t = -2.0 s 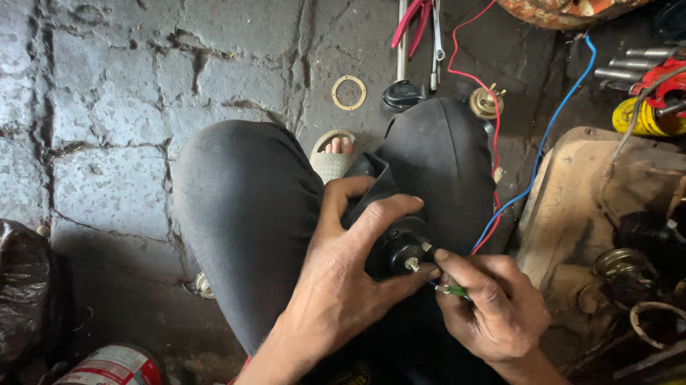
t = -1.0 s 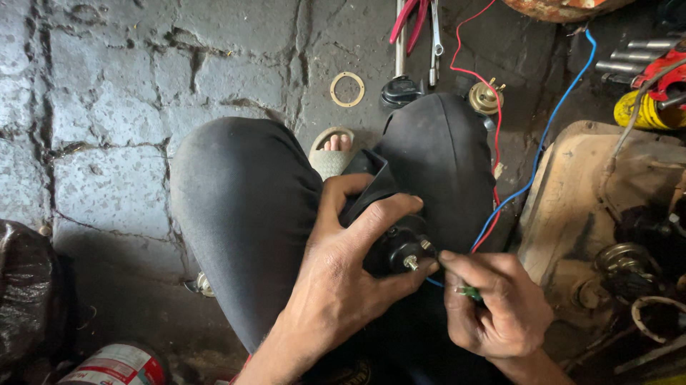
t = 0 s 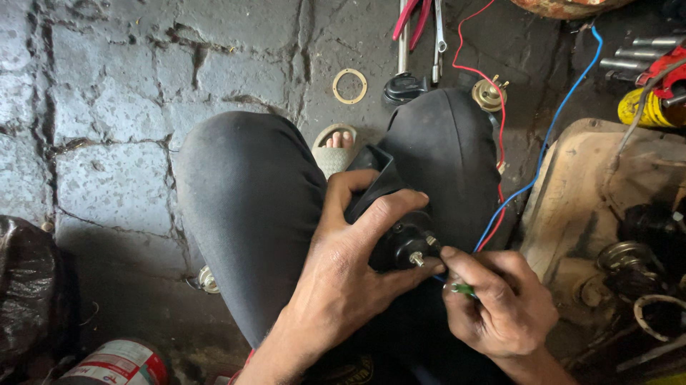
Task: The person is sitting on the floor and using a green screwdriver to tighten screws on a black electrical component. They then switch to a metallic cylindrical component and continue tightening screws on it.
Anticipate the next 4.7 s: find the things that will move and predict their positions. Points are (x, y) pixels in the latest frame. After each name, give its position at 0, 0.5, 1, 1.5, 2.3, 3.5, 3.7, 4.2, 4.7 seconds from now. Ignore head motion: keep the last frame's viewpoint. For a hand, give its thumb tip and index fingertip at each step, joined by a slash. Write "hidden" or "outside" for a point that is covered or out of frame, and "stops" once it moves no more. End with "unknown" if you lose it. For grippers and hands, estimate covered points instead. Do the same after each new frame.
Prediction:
black vehicle horn: (398, 221) (397, 222) (399, 223) (404, 222) (409, 216) (430, 223) (429, 226) (431, 222) (430, 230)
green screwdriver: (464, 289) (461, 286) (462, 286) (506, 300) (480, 255) (495, 242) (482, 257) (491, 231) (548, 262)
blue wire: (544, 140) (544, 141) (548, 144) (548, 147) (543, 150) (579, 145) (567, 155) (590, 148) (575, 173)
red wire: (503, 113) (503, 113) (505, 116) (503, 127) (508, 136) (536, 317) (438, 69) (532, 304) (473, 56)
left hand: (430, 270)/(419, 196) (431, 273)/(419, 195) (433, 274)/(421, 196) (447, 284)/(425, 192) (451, 265)/(445, 197) (476, 261)/(458, 195) (479, 267)/(458, 196) (474, 256)/(458, 190) (477, 267)/(456, 196)
right hand: (461, 265)/(455, 251) (458, 264)/(454, 251) (465, 267)/(460, 256) (518, 301)/(533, 265) (501, 294)/(498, 256) (505, 260)/(527, 252) (516, 288)/(506, 260) (496, 253)/(523, 250) (530, 277)/(529, 257)

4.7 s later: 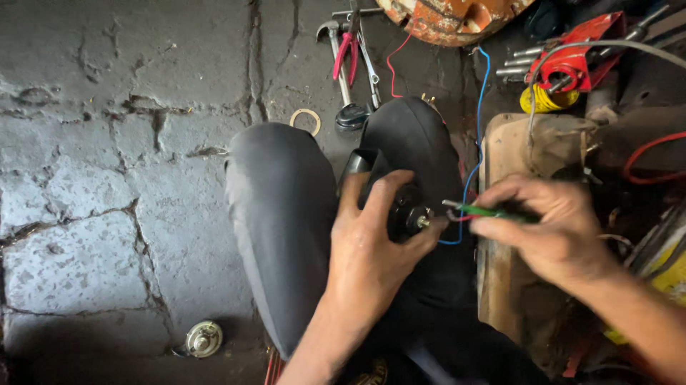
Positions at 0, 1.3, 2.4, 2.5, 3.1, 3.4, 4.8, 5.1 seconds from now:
black vehicle horn: (394, 203) (395, 205) (391, 203) (391, 203) (384, 201) (393, 205) (387, 189) (383, 186)
green screwdriver: (488, 212) (461, 226) (439, 212) (447, 209) (417, 203) (428, 203) (403, 171) (421, 150)
blue wire: (478, 134) (493, 133) (481, 134) (482, 116) (472, 123) (456, 114) (472, 69) (458, 52)
red wire: (392, 75) (443, 137) (457, 139) (453, 138) (389, 73) (451, 123) (425, 70) (425, 70)
left hand: (437, 224)/(406, 171) (433, 234)/(404, 176) (432, 232)/(407, 174) (433, 231)/(408, 174) (421, 227)/(395, 170) (434, 225)/(399, 170) (430, 201)/(388, 158) (424, 199)/(380, 159)
right hand: (479, 227)/(474, 212) (456, 231)/(451, 219) (457, 238)/(454, 211) (455, 229)/(462, 207) (452, 221)/(430, 209) (417, 217)/(425, 199) (576, 78)/(484, 148) (535, 100)/(463, 154)

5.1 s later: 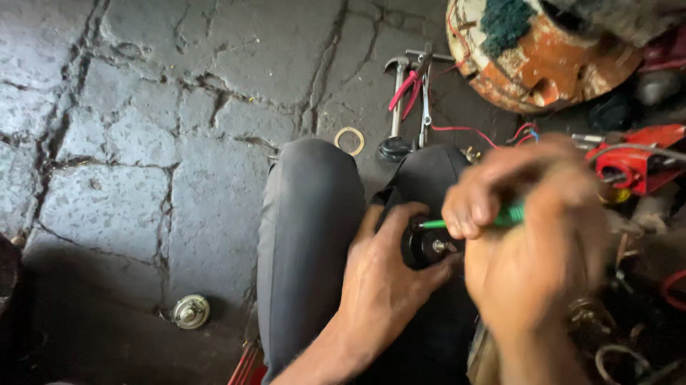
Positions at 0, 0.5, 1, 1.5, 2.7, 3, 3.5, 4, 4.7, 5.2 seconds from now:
black vehicle horn: (418, 234) (412, 239) (405, 246) (388, 229) (401, 231) (403, 235) (427, 239) (414, 208) (474, 188) (490, 201)
green screwdriver: (472, 220) (479, 220) (476, 229) (450, 261) (454, 287) (463, 281) (588, 295) outside (577, 250) hidden
blue wire: (530, 135) (547, 150) (543, 169) (539, 199) (537, 206) (542, 210) (553, 219) (629, 236) (543, 189) (519, 204)
left hand: (454, 259)/(423, 208) (451, 261)/(422, 208) (445, 269)/(422, 215) (424, 267)/(414, 205) (441, 258)/(409, 201) (435, 225)/(417, 205) (421, 206)/(433, 201) (444, 149)/(450, 172) (504, 169)/(497, 168) (490, 180)/(511, 191)
right hand: (602, 215)/(511, 237) (611, 148)/(495, 183) (537, 263)/(529, 254) (470, 277)/(469, 304) (448, 293)/(461, 269) (452, 281)/(448, 267) (466, 302)/(456, 288) (670, 288)/(659, 283) (573, 230)/(576, 234) (549, 257)/(553, 255)

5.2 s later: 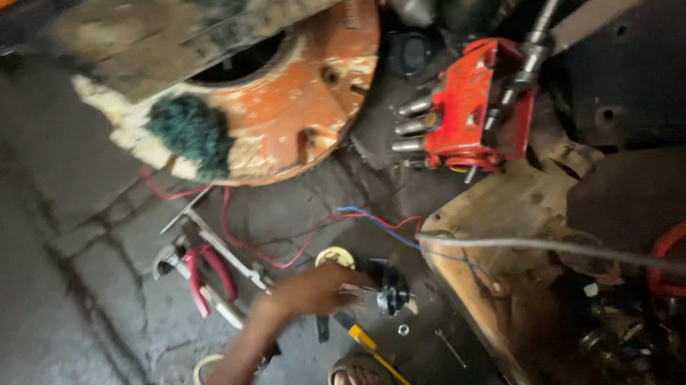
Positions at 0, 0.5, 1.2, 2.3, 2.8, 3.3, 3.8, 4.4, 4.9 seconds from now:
silver metal vehicle horn: (408, 51) (413, 54) (355, 190) outside outside outside outside outside outside
green screwdriver: hidden hidden hidden (519, 330) outside outside outside outside (280, 379)
blue wire: (413, 242) (401, 248) (398, 257) (430, 270) hidden hidden outside outside outside
left hand: (349, 300)/(382, 279) (425, 35)/(415, 0) (352, 163)/(365, 154) outside unknown
right hand: (492, 281)/(495, 273) (481, 275)/(485, 262) (478, 297)/(482, 281) (489, 306)/(486, 293) outside unknown

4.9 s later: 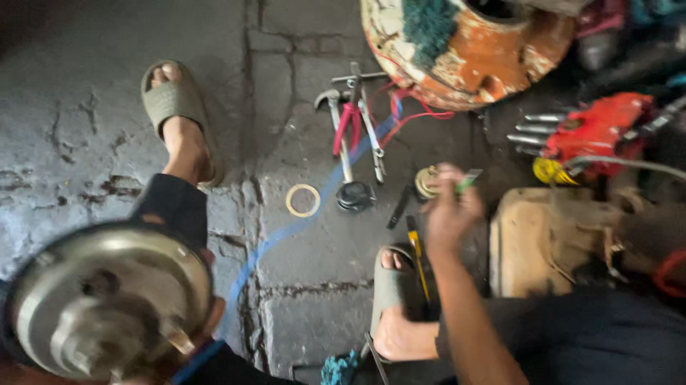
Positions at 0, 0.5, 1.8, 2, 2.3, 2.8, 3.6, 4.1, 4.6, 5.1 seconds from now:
silver metal vehicle horn: (107, 305) (141, 308) (192, 291) (247, 269) (307, 257) (324, 263) (329, 269) (326, 273) (326, 272) (318, 285)
green screwdriver: (465, 183) (493, 146) (558, 118) (548, 362) outside (455, 383) (457, 381) (452, 380) (440, 380) (486, 378)
blue wire: (300, 222) (320, 230) (316, 206) (351, 223) (392, 214) (411, 220) (406, 216) (406, 222) (412, 223) (409, 253)
red wire: (413, 117) (434, 127) (424, 132) (391, 167) (375, 118) (383, 140) (377, 133) (374, 130) (375, 134) (380, 138)
left hand: outside (186, 365)/(17, 258) (206, 371)/(57, 232) (273, 333)/(121, 206) (331, 320)/(197, 193) (341, 325)/(218, 193) (345, 329)/(218, 194) (347, 334)/(218, 197) (338, 331)/(215, 205) (335, 350)/(199, 217)
right hand: (447, 162)/(444, 154) (470, 123)/(463, 110) (473, 142)/(464, 124) (467, 300)/(466, 287) (413, 338)/(415, 340) (400, 311)/(398, 312) (403, 314)/(400, 311) (402, 317)/(398, 314) (393, 322)/(391, 318) (433, 322)/(429, 311)

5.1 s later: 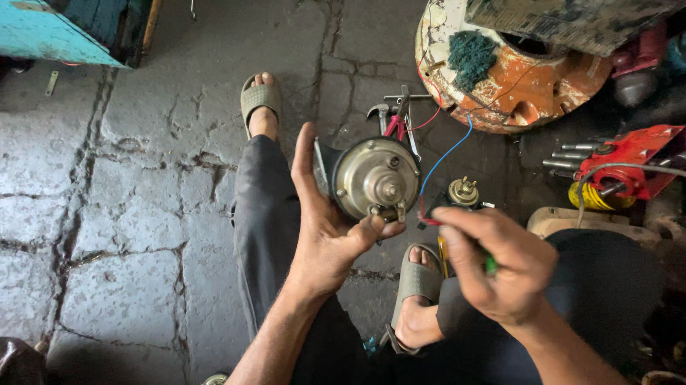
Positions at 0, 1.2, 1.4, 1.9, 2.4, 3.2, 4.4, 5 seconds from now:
silver metal vehicle horn: (375, 181) (365, 257) (371, 255) (380, 253) (380, 253) (382, 253) (385, 263) (390, 331)
green screwdriver: (490, 263) (489, 324) (486, 322) (498, 340) (491, 343) (480, 310) (491, 297) (490, 345)
blue wire: (439, 160) (448, 199) (452, 208) (472, 212) (470, 212) (444, 199) (446, 202) (488, 230)
red wire: (424, 123) (394, 150) stops
left hand: (382, 220)/(306, 131) (357, 292)/(307, 222) (375, 286)/(316, 216) (383, 285)/(320, 218) (384, 287)/(321, 219) (387, 289)/(324, 220) (372, 316)/(315, 256) outside
right hand: (453, 226)/(451, 210) (437, 295)/(440, 268) (431, 294)/(427, 279) (449, 295)/(446, 280) (446, 296)/(441, 283) (438, 287)/(426, 275) (459, 295)/(448, 284) (464, 369)/(458, 372)

